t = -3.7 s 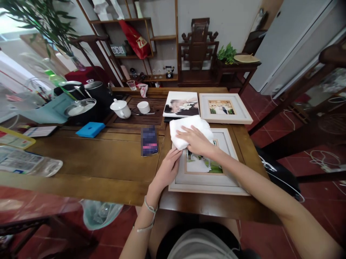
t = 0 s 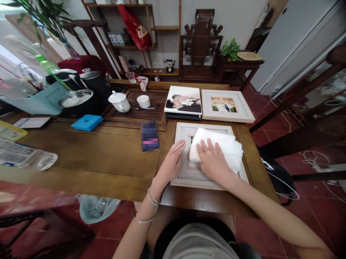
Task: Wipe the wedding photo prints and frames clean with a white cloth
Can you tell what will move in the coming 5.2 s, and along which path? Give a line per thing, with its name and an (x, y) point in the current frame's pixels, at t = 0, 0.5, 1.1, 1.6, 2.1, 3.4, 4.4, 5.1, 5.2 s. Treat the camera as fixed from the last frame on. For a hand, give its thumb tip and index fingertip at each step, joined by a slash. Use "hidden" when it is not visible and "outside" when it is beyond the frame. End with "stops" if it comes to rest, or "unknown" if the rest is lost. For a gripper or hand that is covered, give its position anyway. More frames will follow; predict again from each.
white folded cloth: (216, 149) (205, 173) (258, 181) (233, 169) (219, 144) (190, 128) (239, 165) (247, 181) (243, 173)
left hand: (181, 153)/(189, 144) (181, 152)/(190, 145) (181, 155)/(192, 150) (185, 158)/(194, 151) (187, 158)/(195, 149) (186, 159)/(194, 151) (186, 158)/(192, 147) stops
right hand: (206, 159)/(197, 144) (190, 185)/(182, 169) (270, 201)/(233, 178) (234, 188)/(210, 170) (204, 138)/(200, 138) (191, 138)/(176, 133) (237, 177)/(216, 161) (250, 200)/(219, 182) (245, 184)/(218, 168)

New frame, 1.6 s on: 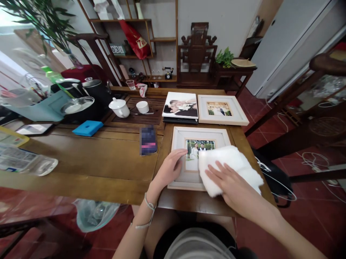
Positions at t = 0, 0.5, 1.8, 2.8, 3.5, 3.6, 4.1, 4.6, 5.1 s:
white folded cloth: (228, 170) (214, 146) (186, 132) (233, 166) (241, 181) (237, 174) (229, 158) (221, 139) (224, 181)
right hand: (230, 189)/(206, 171) (199, 140)/(196, 141) (187, 141)/(173, 137) (232, 178)/(212, 162) (245, 200)/(215, 184) (240, 184)/(214, 169) (226, 172)/(208, 158) (218, 144)/(205, 135) (229, 201)/(199, 185)

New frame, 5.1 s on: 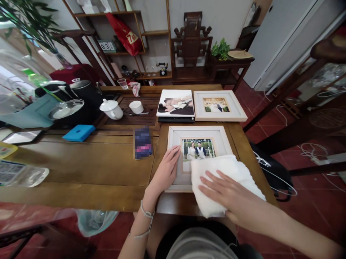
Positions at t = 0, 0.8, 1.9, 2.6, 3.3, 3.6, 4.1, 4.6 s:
white folded cloth: (223, 183) (223, 182) (233, 148) (228, 167) (219, 157) (216, 127) (204, 132) (227, 183)
right hand: (229, 203)/(198, 189) (233, 200)/(200, 191) (234, 162)/(215, 147) (238, 185)/(208, 174) (228, 171)/(203, 166) (212, 136)/(200, 126) (209, 145)/(190, 140) (231, 198)/(203, 184)

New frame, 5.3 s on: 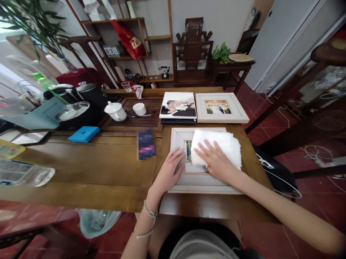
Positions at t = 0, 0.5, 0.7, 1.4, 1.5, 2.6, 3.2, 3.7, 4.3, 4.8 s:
white folded cloth: (216, 150) (226, 140) (223, 136) (205, 168) (206, 183) (218, 183) (248, 146) (235, 159) (241, 176) (229, 142)
right hand: (212, 164)/(195, 150) (231, 155)/(210, 143) (219, 147)/(206, 134) (192, 181)/(184, 165) (193, 199)/(181, 181) (214, 200)/(195, 182) (250, 163)/(234, 148) (240, 170)/(226, 157) (247, 193)/(222, 174) (228, 154)/(215, 141)

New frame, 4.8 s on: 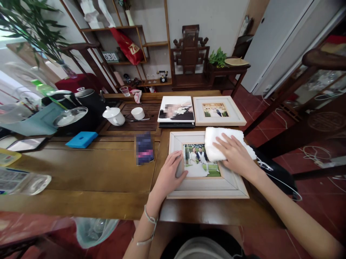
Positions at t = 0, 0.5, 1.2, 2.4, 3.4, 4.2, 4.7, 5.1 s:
white folded cloth: (227, 145) (230, 155) (243, 159) (206, 139) (215, 148) (222, 133) (223, 166) (205, 149)
left hand: (186, 170)/(187, 154) (181, 165)/(187, 155) (180, 164)/(187, 154) (180, 164)/(187, 155) (174, 165)/(184, 156) (180, 165)/(185, 153) (178, 165)/(184, 152) (176, 165)/(184, 152)
right hand: (226, 157)/(213, 144) (230, 170)/(215, 154) (248, 171)/(223, 156) (193, 144)/(190, 142) (210, 158)/(196, 147) (219, 145)/(206, 132) (225, 181)/(203, 174) (199, 160)/(187, 149)

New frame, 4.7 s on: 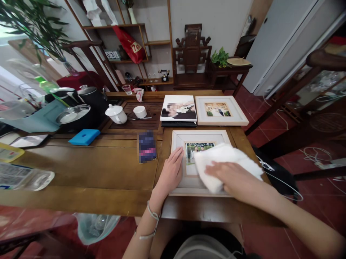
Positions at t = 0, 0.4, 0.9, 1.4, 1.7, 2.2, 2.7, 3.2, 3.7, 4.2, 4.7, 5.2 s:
white folded cloth: (225, 165) (208, 148) (238, 149) (232, 153) (238, 189) (225, 135) (232, 188) (218, 139) (223, 177) (212, 163) (220, 164) (227, 185)
right hand: (227, 180)/(206, 173) (202, 159)/(189, 148) (240, 161)/(216, 151) (233, 170)/(217, 155) (245, 209)/(217, 184) (221, 145)/(210, 133) (232, 208)/(210, 187) (212, 148)/(201, 136) (233, 195)/(204, 180) (207, 177)/(191, 164) (213, 176)/(200, 163) (228, 206)/(204, 190)

